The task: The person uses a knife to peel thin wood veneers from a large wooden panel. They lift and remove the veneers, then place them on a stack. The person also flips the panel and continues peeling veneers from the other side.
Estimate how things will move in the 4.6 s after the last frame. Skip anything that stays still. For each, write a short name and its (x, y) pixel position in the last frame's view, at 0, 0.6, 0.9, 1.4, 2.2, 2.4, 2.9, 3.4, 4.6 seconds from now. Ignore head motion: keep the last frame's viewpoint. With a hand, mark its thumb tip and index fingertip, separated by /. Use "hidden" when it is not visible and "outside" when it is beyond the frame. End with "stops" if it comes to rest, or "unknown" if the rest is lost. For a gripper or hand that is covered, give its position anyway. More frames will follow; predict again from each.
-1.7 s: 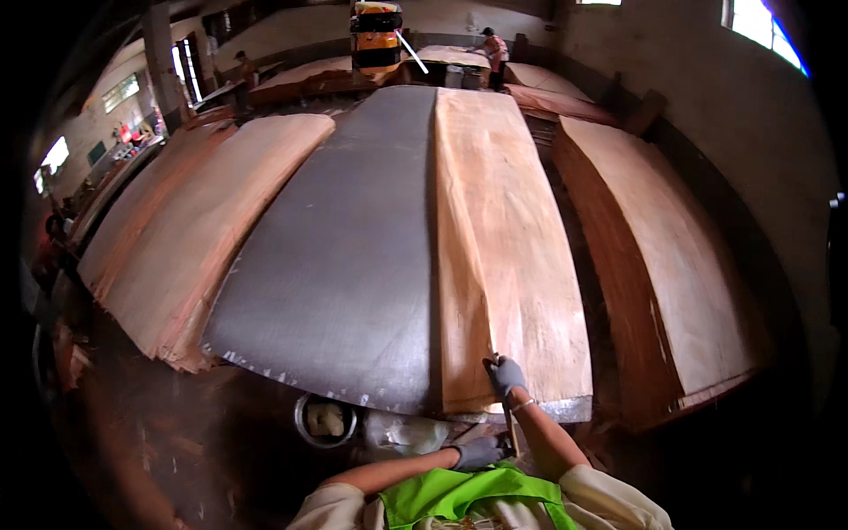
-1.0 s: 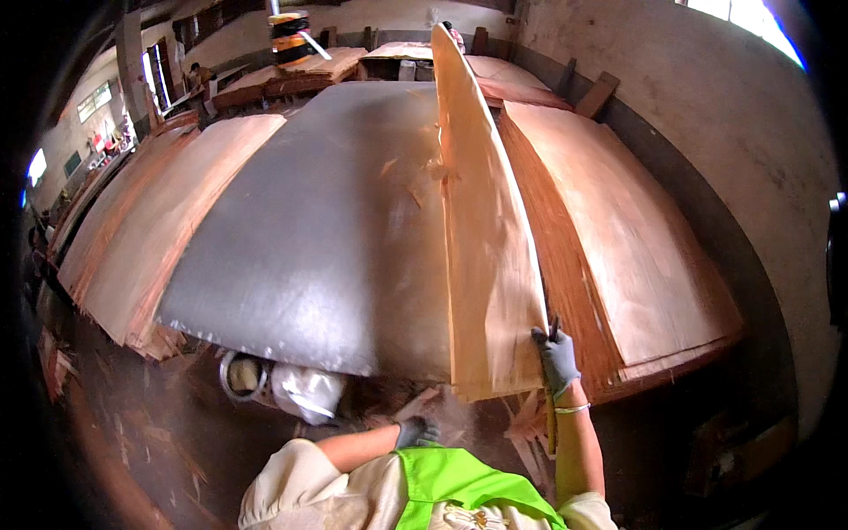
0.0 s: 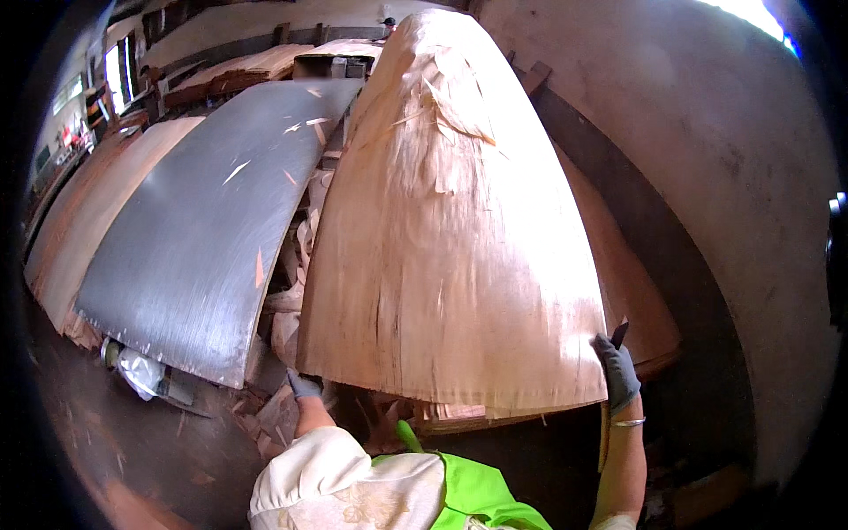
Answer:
large pale wood veneer sheet: (444, 225) (500, 221) (518, 230) (520, 229) (523, 246) (518, 249) (516, 254) (505, 293) (544, 304)
long thin bamboo stick: (604, 431) hidden hidden hidden hidden hidden hidden hidden (634, 328)
small dark knife: (619, 334) (670, 317) (667, 311) (664, 304) hidden hidden hidden hidden (639, 358)
left hand: (285, 359)/(299, 349) (347, 339)/(342, 328) (418, 346)/(411, 334) (456, 354)/(436, 350) (432, 366)/(431, 356) (409, 385)/(398, 386) (411, 387)/(401, 392) (414, 394)/(409, 397) (398, 397)/(379, 403)
right hand: (597, 338)/(589, 342) (660, 319)/(656, 321) (666, 314)/(664, 313) (662, 306)/(665, 301) (645, 328)/(647, 327) (645, 328)/(646, 329) (642, 331)/(645, 333) (628, 348)/(630, 347) (637, 358)/(639, 358)

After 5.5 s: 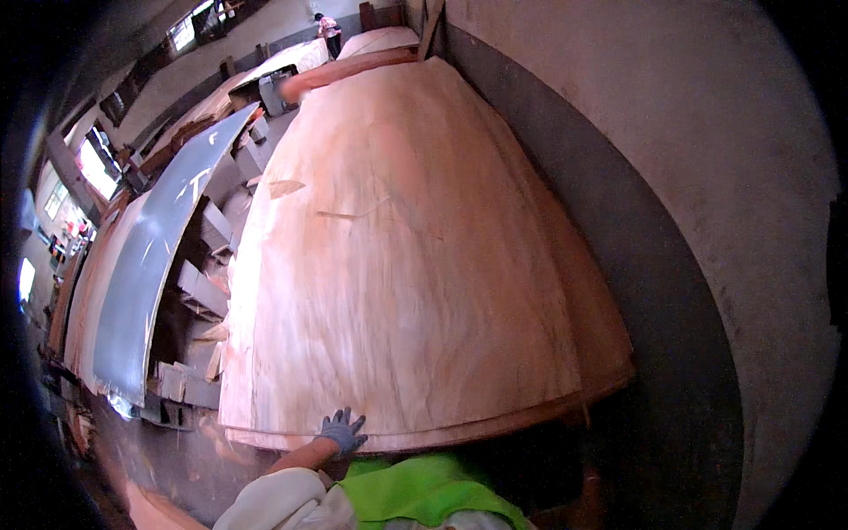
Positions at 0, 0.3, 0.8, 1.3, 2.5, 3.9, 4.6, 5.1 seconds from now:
large pale wood veneer sheet: (404, 252) (403, 248) (391, 240) (388, 254) stops
long thin bamboo stick: (563, 285) (553, 229) (532, 151) (496, 193) (482, 193) (492, 216) (481, 199) (423, 218)
narrow veneer scrap strip: (347, 215) (347, 215) (347, 215) (347, 215) (342, 212) (426, 227) (279, 281) hidden
left hand: (366, 437)/(362, 417) (368, 436)/(365, 417) (368, 433)/(364, 418) (367, 440)/(365, 423) (377, 212)/(378, 213) (442, 231)/(437, 234) (286, 282)/(293, 282) (276, 518)/(275, 520)
right hand: (584, 429)/(590, 425) (639, 394)/(644, 393) (600, 271)/(609, 273) (541, 323)/(543, 323) (519, 378)/(532, 376) (519, 383)/(533, 381) (519, 368)/(527, 366) (512, 412)/(518, 406)

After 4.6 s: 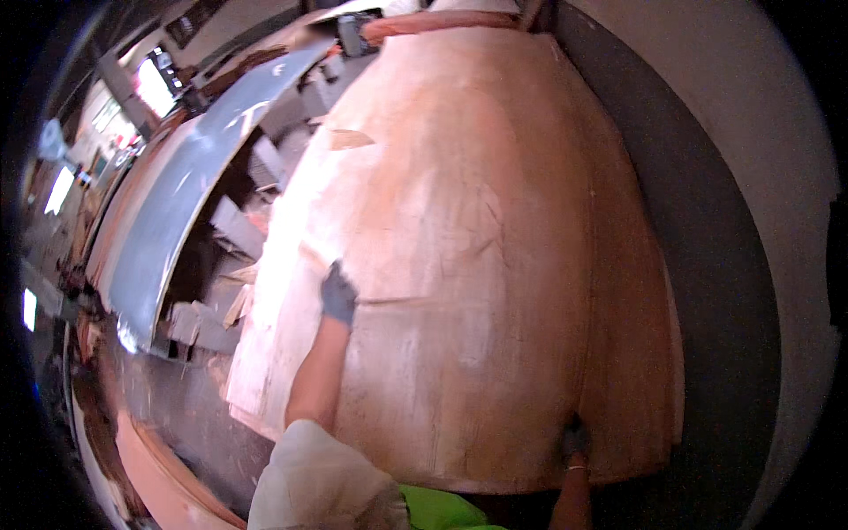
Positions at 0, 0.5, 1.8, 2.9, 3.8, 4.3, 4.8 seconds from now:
long thin bamboo stick: (587, 219) (519, 226) (361, 254) (361, 254) (338, 232) (227, 270) (240, 223)
left hand: (333, 265)/(342, 267) (267, 496)/(265, 495) (465, 292)/(462, 277) (451, 210)/(449, 209) (219, 468)/(203, 464) (186, 451)/(187, 451) (171, 373)/(174, 372)
right hand: (567, 420)/(575, 416) (545, 464)/(552, 459) (466, 400)/(472, 393) (455, 396)/(468, 396) (412, 451)/(418, 446) (318, 467)/(328, 470) (277, 422)/(281, 428)

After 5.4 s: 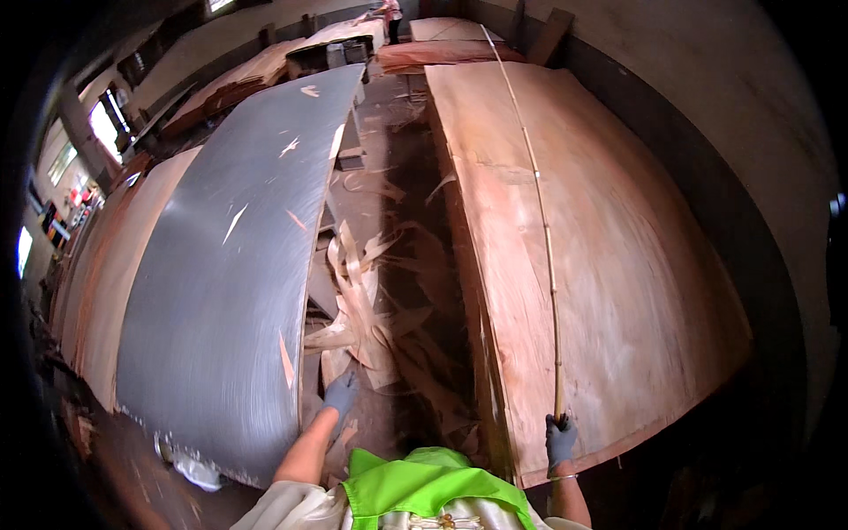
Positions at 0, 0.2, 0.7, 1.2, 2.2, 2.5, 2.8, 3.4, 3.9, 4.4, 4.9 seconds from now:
long thin bamboo stick: (546, 225) (560, 215) (576, 182) (573, 193) (563, 180) (568, 194) (560, 136) (359, 185) (230, 326) (173, 404) (122, 435)
small dark knife: hidden hidden hidden hidden hidden hidden hidden hidden (266, 461) (187, 480) (146, 484)
broad pointed veneer scrap: (511, 175) (511, 175) (511, 175) (524, 179) (436, 114) hidden hidden hidden hidden hidden hidden
left hand: (358, 384)/(354, 378) (396, 335)/(393, 326) (453, 242)/(451, 232) (516, 188)/(512, 174) (417, 99)/(418, 101) (387, 287)/(386, 290) (373, 380)/(371, 381) (372, 501)/(369, 498) outside outside outside
right hand: (548, 418)/(553, 426) (550, 400)/(552, 408) (559, 337)/(553, 349) (539, 363)/(530, 370) (537, 342)/(529, 350) (515, 311)/(514, 319) (486, 293)/(491, 296) (428, 349)/(431, 352) (260, 464)/(266, 471) (218, 482)/(222, 489) (150, 492)/(150, 490)

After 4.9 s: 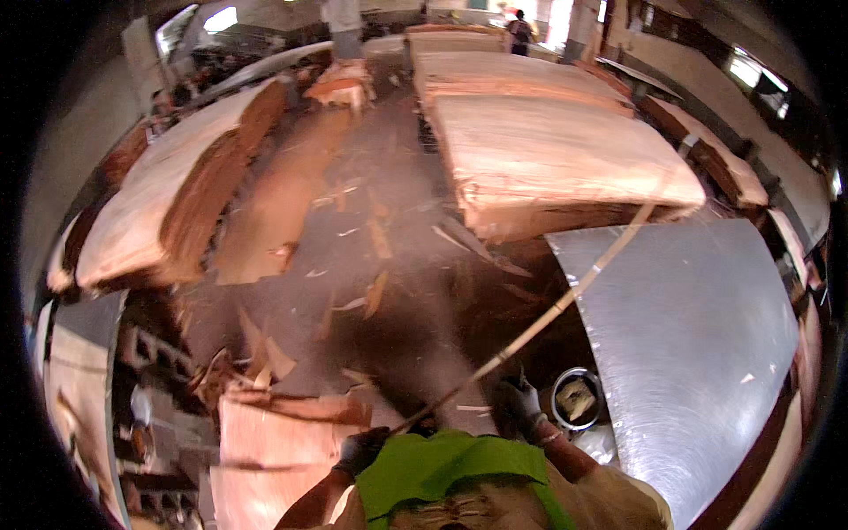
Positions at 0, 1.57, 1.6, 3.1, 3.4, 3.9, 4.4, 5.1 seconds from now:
large pale wood veneer sheet: (563, 152) (510, 131) (511, 129) (527, 118) (512, 93) (505, 97) (506, 113) (514, 90)
long thin bamboo stick: (563, 302) (481, 134) (483, 133) (520, 121) (528, 123) (496, 130) (460, 140) (453, 103)
small dark knife: (521, 378) (476, 185) (477, 183) (487, 152) (512, 109) (461, 109) (466, 133) (483, 105)
left hand: (387, 435)/(388, 432) (372, 133)/(376, 136) (375, 133)/(378, 135) (438, 111)/(437, 113) (450, 127)/(452, 131) (442, 139)/(444, 144) (440, 134)/(442, 139) (443, 94)/(447, 103)
right hand: (506, 384)/(503, 378) (472, 182)/(473, 189) (472, 181)/(474, 188) (484, 151)/(483, 152) (507, 108)/(508, 113) (461, 110)/(463, 112) (464, 130)/(461, 135) (478, 106)/(478, 108)

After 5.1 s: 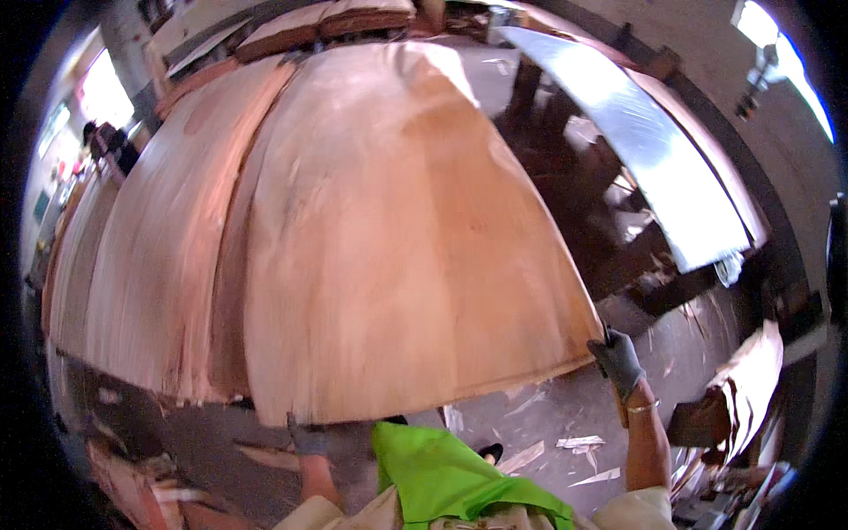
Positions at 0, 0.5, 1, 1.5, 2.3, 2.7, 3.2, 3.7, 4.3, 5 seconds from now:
large pale wood veneer sheet: (398, 232) (585, 246) (687, 187) (713, 182) (707, 172) (699, 177) (706, 176) (707, 171) (710, 179) (719, 181)
long thin bamboo stick: (617, 397) (706, 324) (755, 307) (756, 277) (755, 246) (748, 245) (738, 254) (740, 240) (732, 197) (729, 201)
small dark knife: (608, 334) (708, 333) (754, 262) (762, 239) (748, 217) (743, 226) hidden hidden hidden hidden
left hand: (288, 409)/(305, 399) (388, 410)/(398, 393) (570, 267)/(573, 257) (652, 230)/(648, 225) (681, 235)/(675, 232) (686, 229)/(680, 230) (712, 234)/(706, 233) (712, 235)/(710, 235) (714, 235)/(709, 236) (729, 241)/(727, 244)
right hand: (591, 347)/(592, 346) (702, 336)/(700, 337) (745, 267)/(745, 271) (758, 241)/(758, 245) (744, 221)/(747, 224) (740, 226)/(740, 233) (746, 274)/(746, 275) (745, 260)/(744, 261) (749, 271)/(750, 273) (758, 279)/(760, 281)

